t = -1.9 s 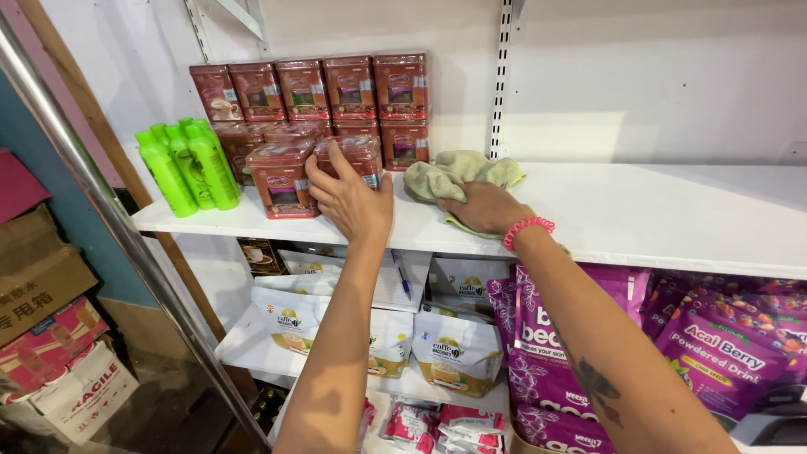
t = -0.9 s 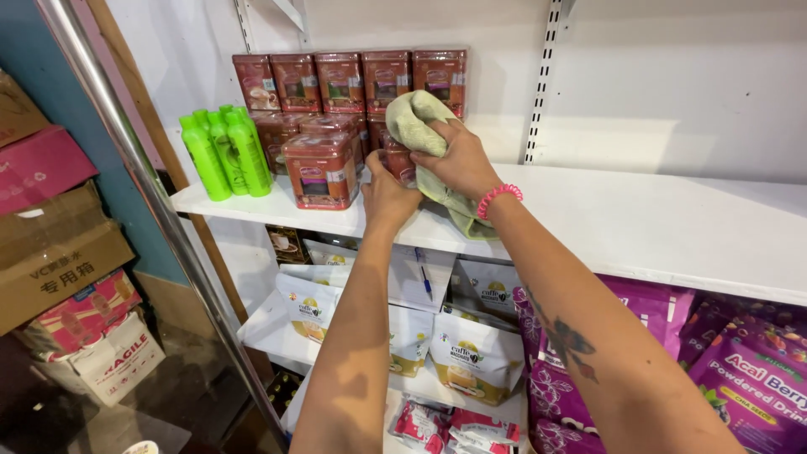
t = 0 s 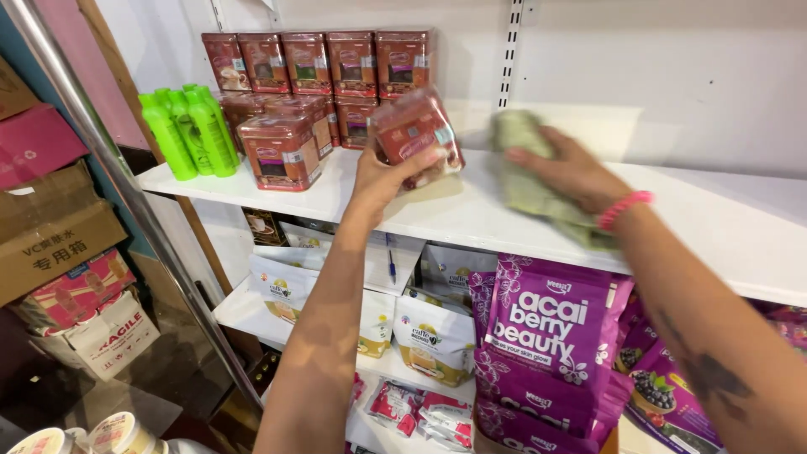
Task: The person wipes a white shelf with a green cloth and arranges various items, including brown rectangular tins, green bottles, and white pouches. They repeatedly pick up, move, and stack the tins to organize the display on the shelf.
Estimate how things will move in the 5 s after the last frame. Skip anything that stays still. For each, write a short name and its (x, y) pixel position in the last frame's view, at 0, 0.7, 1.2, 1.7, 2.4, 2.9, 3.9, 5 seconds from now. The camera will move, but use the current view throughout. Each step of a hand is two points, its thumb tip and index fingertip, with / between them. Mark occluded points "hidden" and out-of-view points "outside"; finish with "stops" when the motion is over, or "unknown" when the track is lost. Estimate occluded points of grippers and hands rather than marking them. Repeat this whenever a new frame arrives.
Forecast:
green cloth: (536, 177) (494, 217) (451, 193) (392, 181) (377, 173) (377, 173) (377, 173) (362, 173)
brown tin with coffee cup picture: (416, 139) (531, 128) (615, 145) (561, 139) (547, 135) (537, 131) (544, 130) (541, 143)
brown rectangular tin: (280, 153) (280, 153) (280, 153) (280, 153) (280, 153) (280, 153) (280, 153) (262, 145)
left hand: (434, 157)/(402, 128) (548, 163)/(485, 106) (561, 193)/(517, 161) (445, 185)/(444, 174) (527, 156)/(512, 146) (520, 148)/(509, 138) (522, 146)/(511, 137) (289, 150)/(207, 143)
right hand: (503, 157)/(521, 132) (556, 139)/(578, 44) (621, 137)/(626, 96) (560, 132)/(567, 94) (555, 156)/(584, 92) (555, 138)/(565, 101) (550, 142)/(577, 102) (311, 200)/(324, 173)

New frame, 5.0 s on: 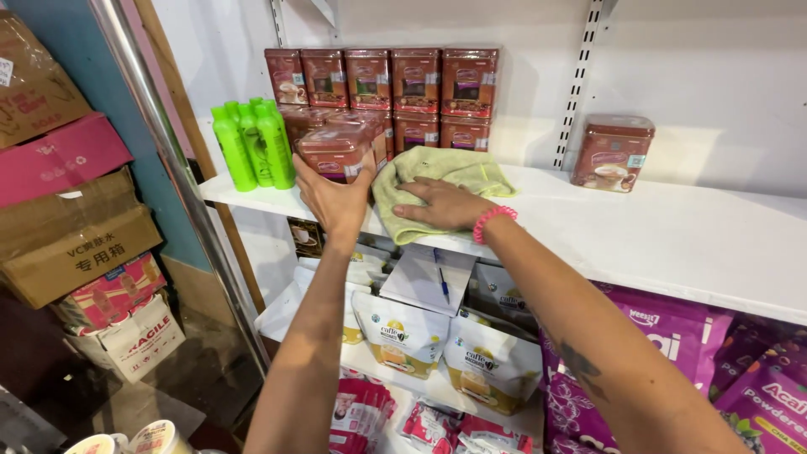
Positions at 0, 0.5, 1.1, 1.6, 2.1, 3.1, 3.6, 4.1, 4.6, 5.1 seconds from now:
green cloth: (435, 187) (420, 196) stops
brown rectangular tin: (335, 156) (477, 93) (673, 84) (662, 77) (651, 85) (637, 90) (637, 87) (640, 84) (646, 90) (646, 90)
left hand: (373, 163)/(293, 153) (530, 119)/(425, 87) (669, 145)/(627, 69) (634, 122)/(621, 66) (623, 127)/(616, 77) (615, 121)/(600, 102) (621, 130)/(601, 107) (618, 119)/(603, 110) (605, 117)/(582, 99) (473, 131)/(447, 97)
right hand: (395, 214)/(401, 187) (522, 134)/(536, 80) (665, 119)/(722, 51) (664, 96)/(710, 46) (669, 92)/(697, 58) (670, 120)/(700, 77) (661, 130)/(698, 80) (669, 121)/(693, 90) (659, 124)/(724, 73) (528, 123)/(570, 64)

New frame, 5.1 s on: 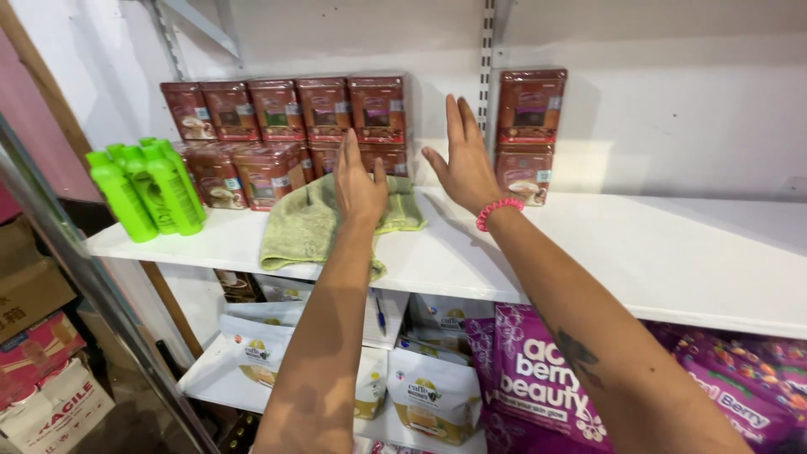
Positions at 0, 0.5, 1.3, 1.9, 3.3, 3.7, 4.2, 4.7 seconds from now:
brown rectangular tin: (378, 108) (384, 114) (397, 117) (402, 105) (610, 173) (606, 173) (603, 173) (597, 179)
left hand: (379, 159)/(348, 127) (381, 163)/(350, 124) (380, 156)/(351, 126) (378, 140)/(351, 106) (579, 199)/(579, 156) (582, 202)/(592, 163) (576, 206)/(599, 166) (521, 177)/(530, 141)
right hand: (426, 149)/(455, 91) (384, 164)/(408, 102) (390, 139)/(413, 113) (382, 141)/(423, 93) (624, 197)/(653, 130) (619, 197)/(645, 133) (617, 193)/(641, 140) (589, 167)/(636, 95)

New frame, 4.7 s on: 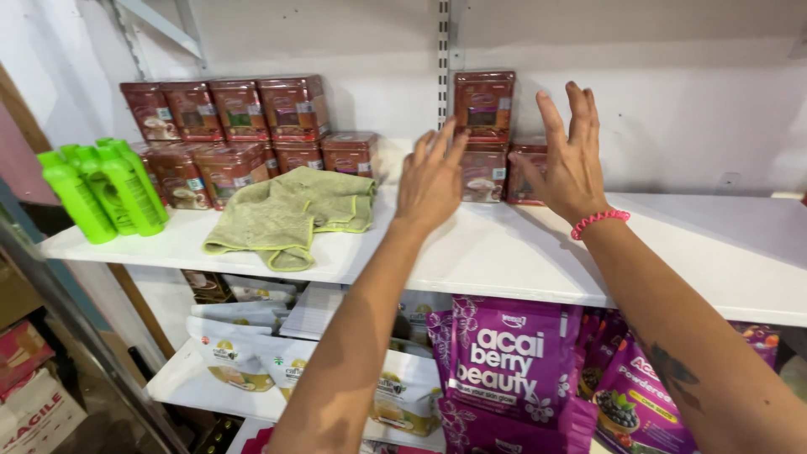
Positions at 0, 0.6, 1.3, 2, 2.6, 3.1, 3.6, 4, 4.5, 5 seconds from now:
green cloth: (290, 214) (235, 224) (237, 235) stops
brown rectangular tin: (351, 155) (351, 155) (346, 159) (355, 168) (355, 146) (464, 91) (589, 75) (569, 97) (561, 110) (560, 107)
left hand: (454, 172)/(461, 138) (277, 214)/(269, 206) (344, 189)/(312, 138) (331, 174)/(299, 139) (339, 168)/(318, 136) (442, 142)/(402, 90) (561, 120)/(541, 68) (550, 128)/(534, 88) (542, 153)/(548, 106) (540, 171)/(546, 123)
right hand: (513, 162)/(543, 94) (343, 176)/(343, 131) (345, 186)/(349, 140) (346, 167)/(362, 139) (355, 181)/(373, 137) (461, 140)/(503, 87) (580, 124)/(646, 73) (574, 130)/(626, 80) (573, 149)/(608, 91) (574, 152)/(579, 128)

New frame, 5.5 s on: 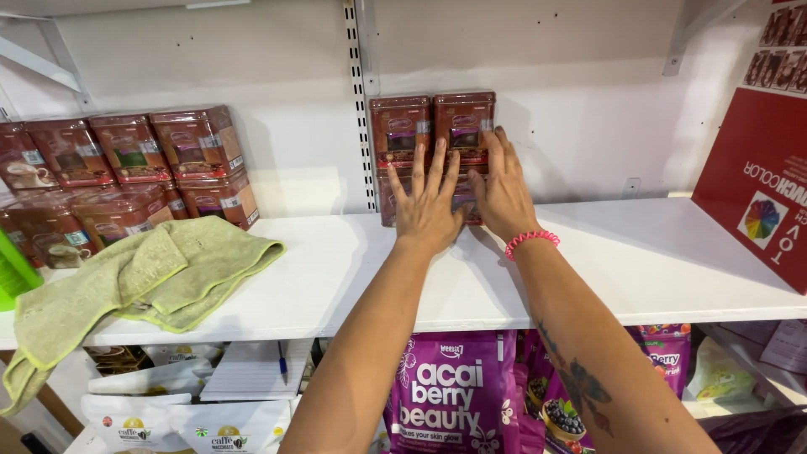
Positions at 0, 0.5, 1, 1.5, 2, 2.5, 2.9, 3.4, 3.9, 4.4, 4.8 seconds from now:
brown rectangular tin: (197, 144) (197, 144) (197, 144) (198, 147) (209, 144) (271, 128) (426, 135) (533, 165) (522, 195) stops
left hand: (465, 213)/(455, 152) (407, 201)/(374, 145) (198, 210)/(144, 177) (177, 191)/(137, 167) (175, 190)/(133, 167) (220, 185)/(167, 144) (381, 197)/(347, 147) (522, 217)/(498, 168) (528, 232)/(496, 186) (533, 235)/(526, 202) (519, 248)/(518, 205)
right hand: (474, 173)/(484, 135) (407, 181)/(417, 124) (209, 209)/(209, 153) (187, 188)/(223, 146) (174, 187)/(194, 128) (233, 181)/(267, 103) (395, 197)/(443, 120) (538, 212)/(585, 145) (553, 224)/(571, 159) (545, 228)/(571, 161) (553, 226)/(572, 169)

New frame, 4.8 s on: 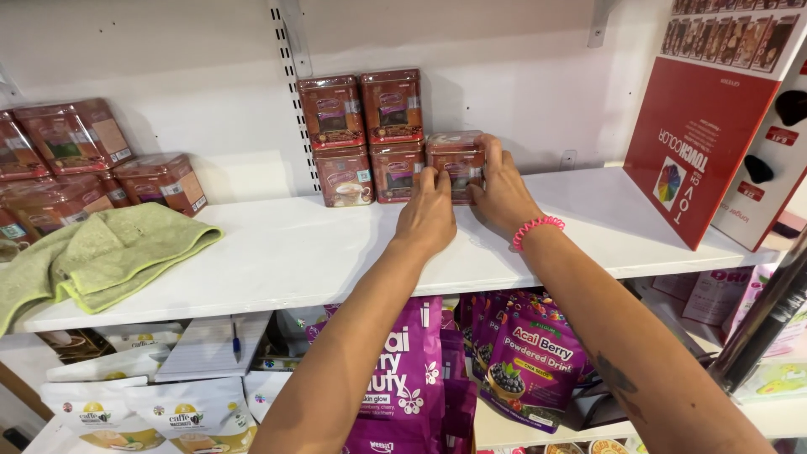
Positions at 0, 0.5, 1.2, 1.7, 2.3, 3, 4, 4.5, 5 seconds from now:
brown rectangular tin: (161, 183) (161, 183) (161, 183) (161, 183) (161, 183) (150, 185) (178, 188) (222, 139) (418, 116)
left hand: (439, 214)/(439, 172) (444, 208)/(437, 174) (442, 207)/(418, 176) (388, 193)/(371, 161) (152, 222)/(129, 204) (161, 208)/(106, 194) (141, 208)/(128, 198) (173, 182)/(147, 153) (395, 173)/(352, 124)
right hand: (471, 192)/(484, 135) (473, 199)/(472, 156) (475, 205)/(473, 153) (435, 196)/(428, 146) (165, 209)/(146, 166) (148, 206)/(144, 157) (156, 206)/(182, 166) (202, 199)/(208, 129) (414, 174)/(444, 109)

